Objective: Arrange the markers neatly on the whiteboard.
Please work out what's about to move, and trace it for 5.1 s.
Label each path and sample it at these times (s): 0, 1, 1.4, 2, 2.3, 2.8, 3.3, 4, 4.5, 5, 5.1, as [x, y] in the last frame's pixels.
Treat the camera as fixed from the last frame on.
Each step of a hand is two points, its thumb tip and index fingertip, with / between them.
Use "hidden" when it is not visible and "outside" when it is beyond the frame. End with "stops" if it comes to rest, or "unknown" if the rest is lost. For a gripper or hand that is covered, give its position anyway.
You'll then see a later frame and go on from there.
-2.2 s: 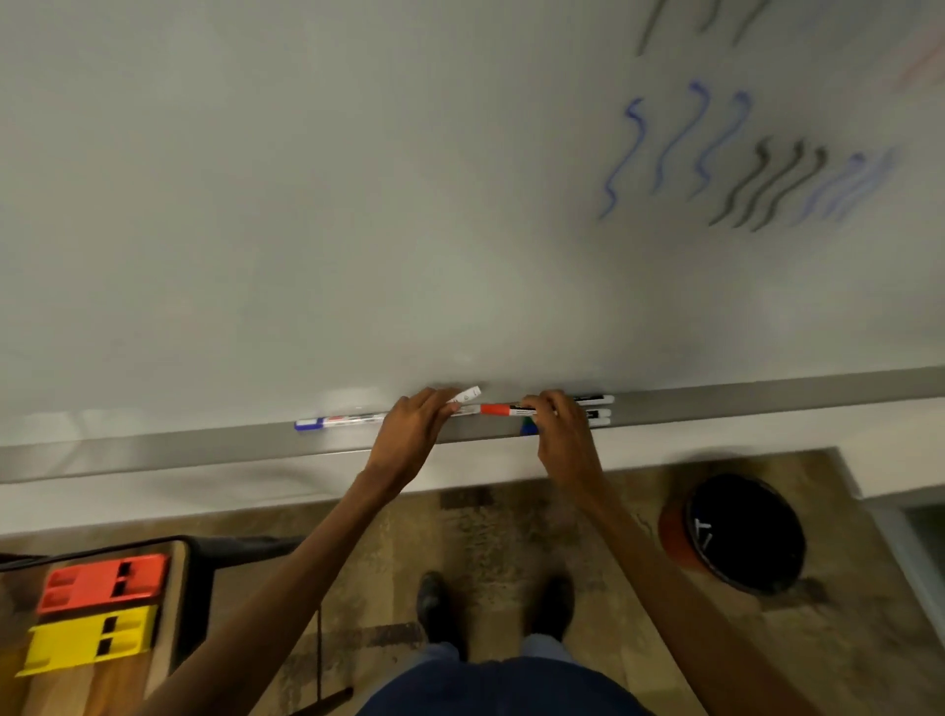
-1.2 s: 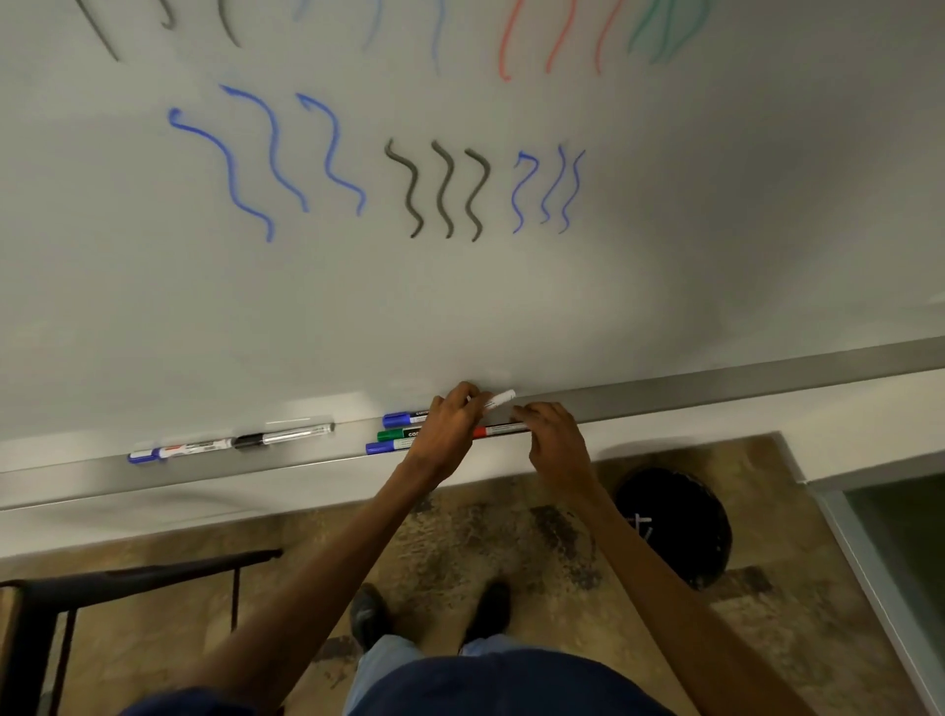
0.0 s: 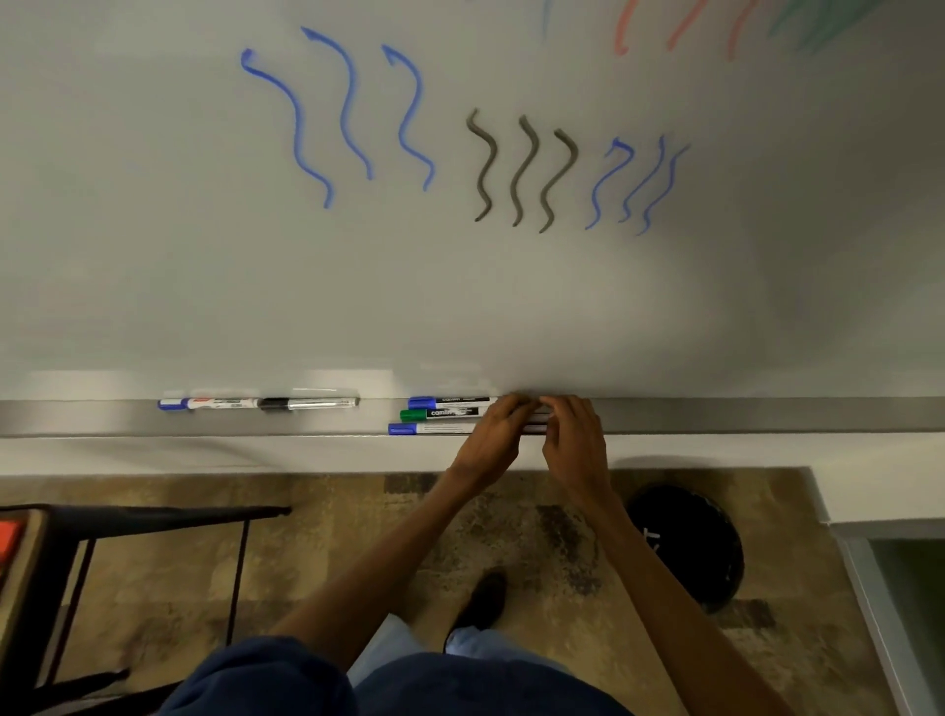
blue marker with red logo: [208, 403] [207, 404] [196, 420] [336, 420] [408, 421] [457, 416] [553, 417] [627, 419] [621, 425] [632, 428] [633, 429]
black-capped marker with grey barrel: [309, 403] [326, 403] [327, 415] [503, 397] [554, 401] [543, 407] stops
left hand: [513, 429]/[534, 402] [205, 431]/[225, 401] [214, 434]/[226, 407] [355, 437]/[367, 402] [417, 430]/[437, 400] [456, 437]/[480, 409] [548, 420]/[546, 408] [531, 425]/[535, 402] [538, 433]/[536, 408] [536, 443]/[537, 409] [537, 445]/[537, 409]
right hand: [552, 423]/[546, 403] [309, 432]/[297, 407] [321, 436]/[296, 418] [492, 426]/[487, 393] [560, 427]/[547, 398] [551, 430]/[540, 400] [556, 424]/[559, 405] [662, 422]/[650, 411] [653, 425]/[638, 413] [621, 427]/[609, 416] [622, 427]/[607, 416]

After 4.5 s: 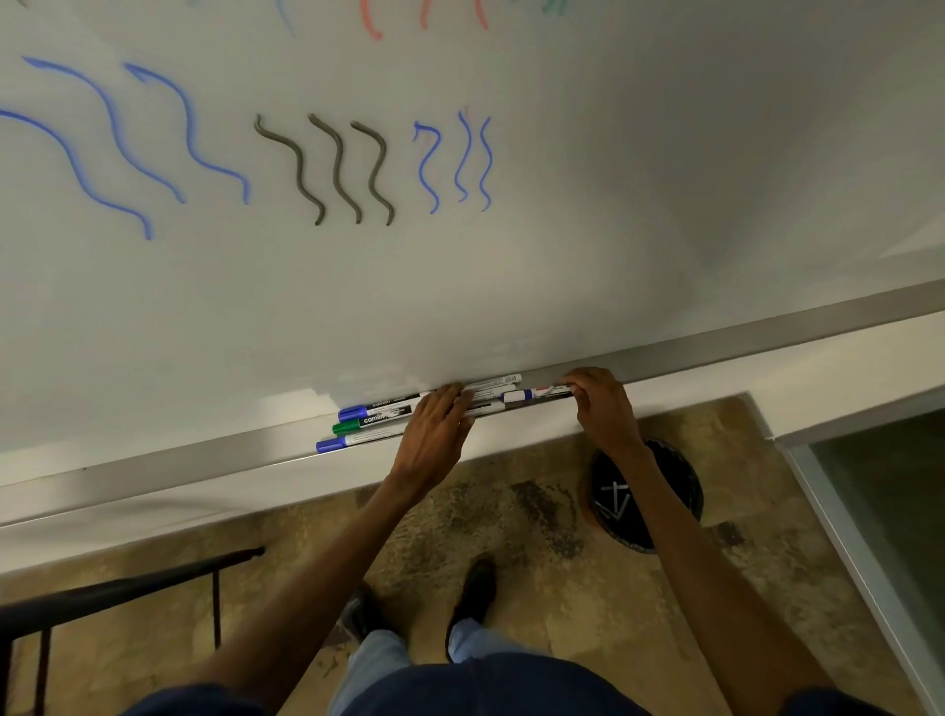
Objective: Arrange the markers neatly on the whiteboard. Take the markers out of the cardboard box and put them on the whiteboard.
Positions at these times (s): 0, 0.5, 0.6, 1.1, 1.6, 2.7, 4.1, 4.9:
left hand: [470, 417]/[467, 394] [472, 428]/[468, 394] [473, 429]/[469, 394] [467, 428]/[459, 393] [343, 439]/[320, 408] outside outside outside
right hand: [579, 385]/[564, 378] [551, 394]/[538, 386] [551, 394]/[536, 386] [528, 395]/[524, 383] [380, 418]/[398, 378] outside outside outside

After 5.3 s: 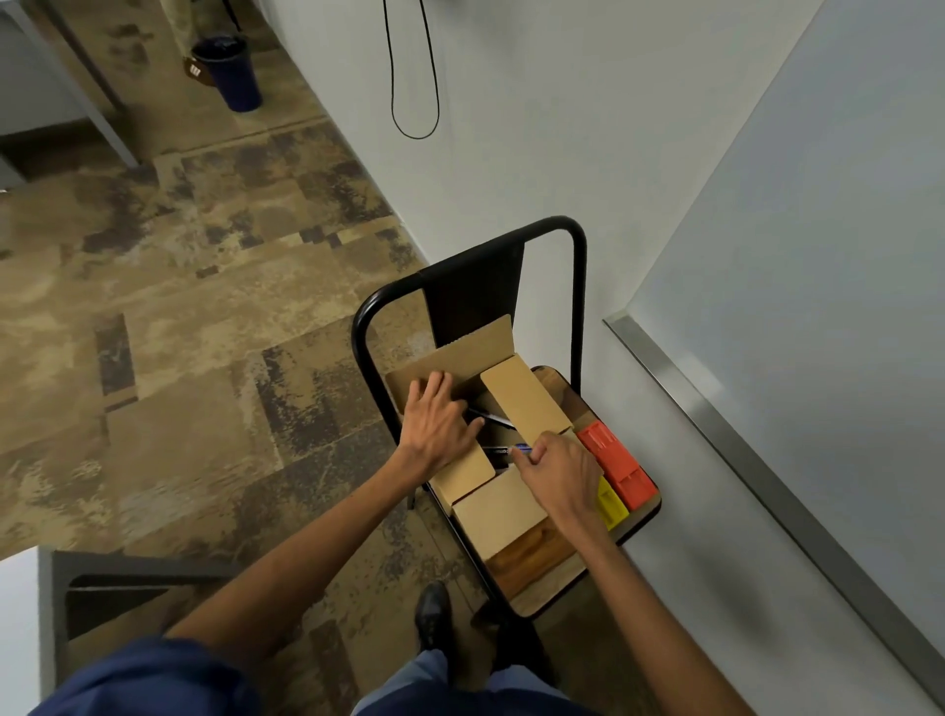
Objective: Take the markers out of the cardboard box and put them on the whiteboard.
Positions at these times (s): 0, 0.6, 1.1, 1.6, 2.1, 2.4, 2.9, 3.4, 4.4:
blue-capped white marker: [493, 418] [493, 418] [493, 418] [493, 418] [493, 418] [500, 415] [507, 407] [509, 422] [656, 489]
blue-capped white marker: [502, 449] [502, 449] [502, 449] [502, 449] [502, 449] [502, 449] [502, 449] [507, 442] [634, 470]
blue-capped white marker: hidden [482, 472] [482, 472] [482, 472] [482, 472] [486, 470] [492, 462] [482, 450] [595, 456]
left hand: [482, 416]/[458, 413] [415, 436]/[423, 404] [455, 466]/[434, 384] [453, 461]/[446, 412] [458, 459]/[459, 444] [467, 465]/[473, 452] [478, 462]/[483, 452] [464, 452]/[467, 448] [570, 447]/[585, 429]
right hand: [511, 450]/[534, 466] [515, 432]/[535, 401] [586, 385]/[597, 370] [581, 390]/[574, 388] [500, 432]/[496, 418] [507, 427]/[508, 416] [500, 425]/[494, 408] [507, 447]/[503, 432] [610, 456]/[615, 433]

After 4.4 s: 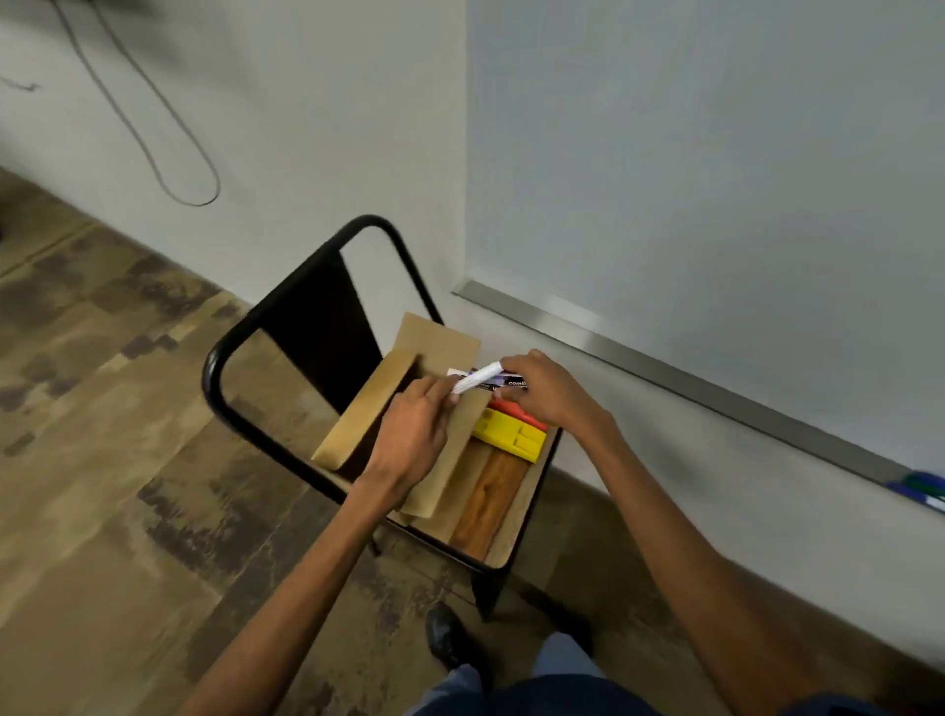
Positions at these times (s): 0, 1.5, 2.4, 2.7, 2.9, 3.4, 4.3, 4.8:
blue-capped white marker: [511, 379] outside outside outside outside outside outside outside
blue-capped white marker: [495, 378] outside outside outside outside outside outside outside
blue-capped white marker: [464, 384] outside outside outside outside outside outside outside
left hand: [455, 396]/[462, 377] outside outside outside outside outside outside outside
right hand: [496, 391]/[492, 371] outside outside outside outside outside outside outside

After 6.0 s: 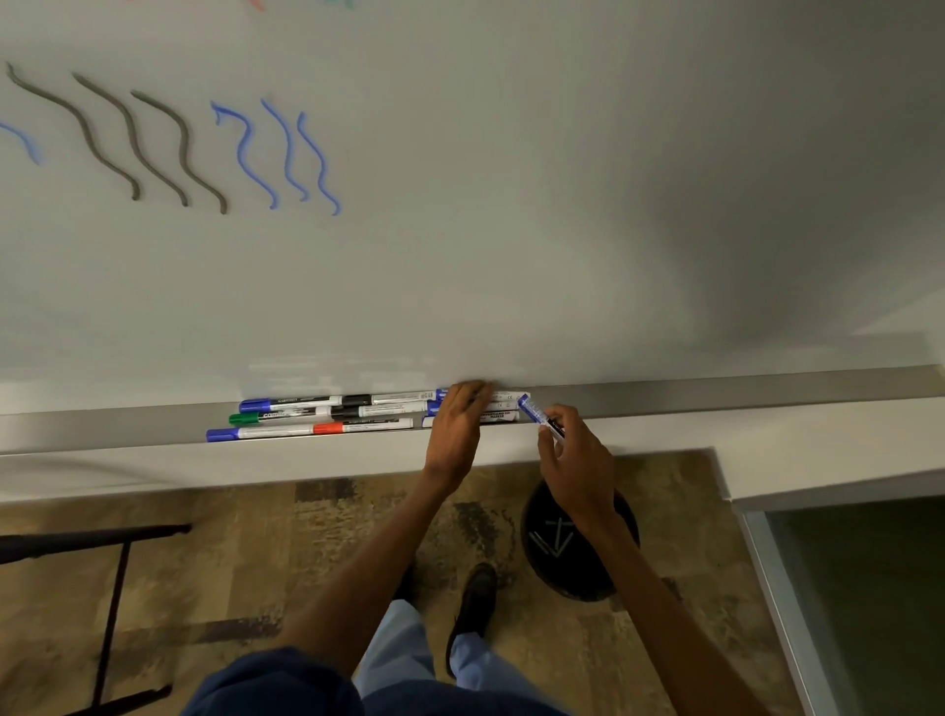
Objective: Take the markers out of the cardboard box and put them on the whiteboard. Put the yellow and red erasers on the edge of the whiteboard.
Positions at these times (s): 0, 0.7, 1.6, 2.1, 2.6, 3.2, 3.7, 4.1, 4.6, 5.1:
blue-capped white marker: [548, 424] [556, 405] [565, 412] stops
left hand: [484, 420]/[489, 390] [468, 420]/[470, 393] [476, 422]/[471, 395] [344, 416]/[288, 401] [349, 416]/[294, 400] [328, 427]/[275, 408] [326, 429]/[292, 399] [234, 439]/[217, 424] outside outside
right hand: [541, 430]/[549, 415] [552, 406]/[547, 392] [554, 416]/[545, 405] [488, 421]/[499, 388] [454, 430]/[478, 395] [473, 427]/[500, 398] [427, 422]/[445, 400] [299, 419]/[311, 398] outside outside

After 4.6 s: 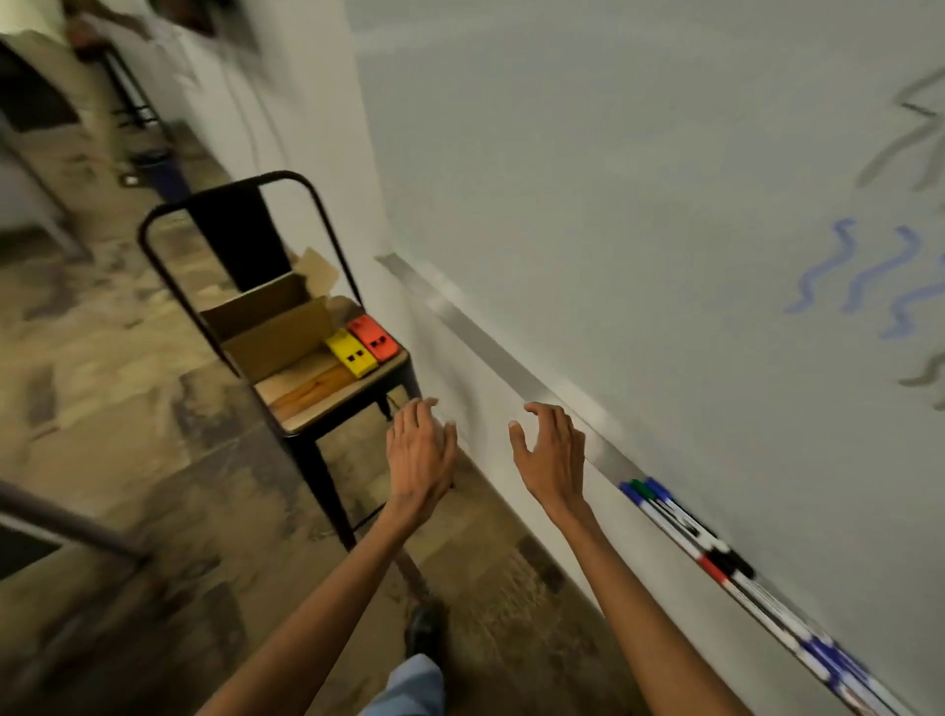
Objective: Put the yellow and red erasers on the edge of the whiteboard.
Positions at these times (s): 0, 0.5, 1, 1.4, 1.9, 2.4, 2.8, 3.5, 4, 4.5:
yellow whiteboard eraser: [351, 353] [351, 353] [354, 358] [348, 359] [435, 369] [588, 423] [608, 445] [605, 440] [593, 431] [580, 419]
left hand: [449, 422]/[435, 406] [322, 360]/[334, 336] [337, 358]/[353, 338] [332, 354]/[348, 344] [416, 377]/[437, 350] [563, 434]/[587, 409] [587, 457]/[601, 426] [575, 445]/[594, 428] [570, 442]/[585, 431] [458, 351]/[488, 332]
right hand: [515, 426]/[525, 412] [365, 355]/[382, 341] [340, 370]/[368, 348] [346, 378]/[364, 354] [434, 389]/[455, 360] [590, 458]/[618, 433] [605, 479]/[625, 459] [608, 478]/[629, 462] [604, 478]/[614, 469] [496, 372]/[514, 365]

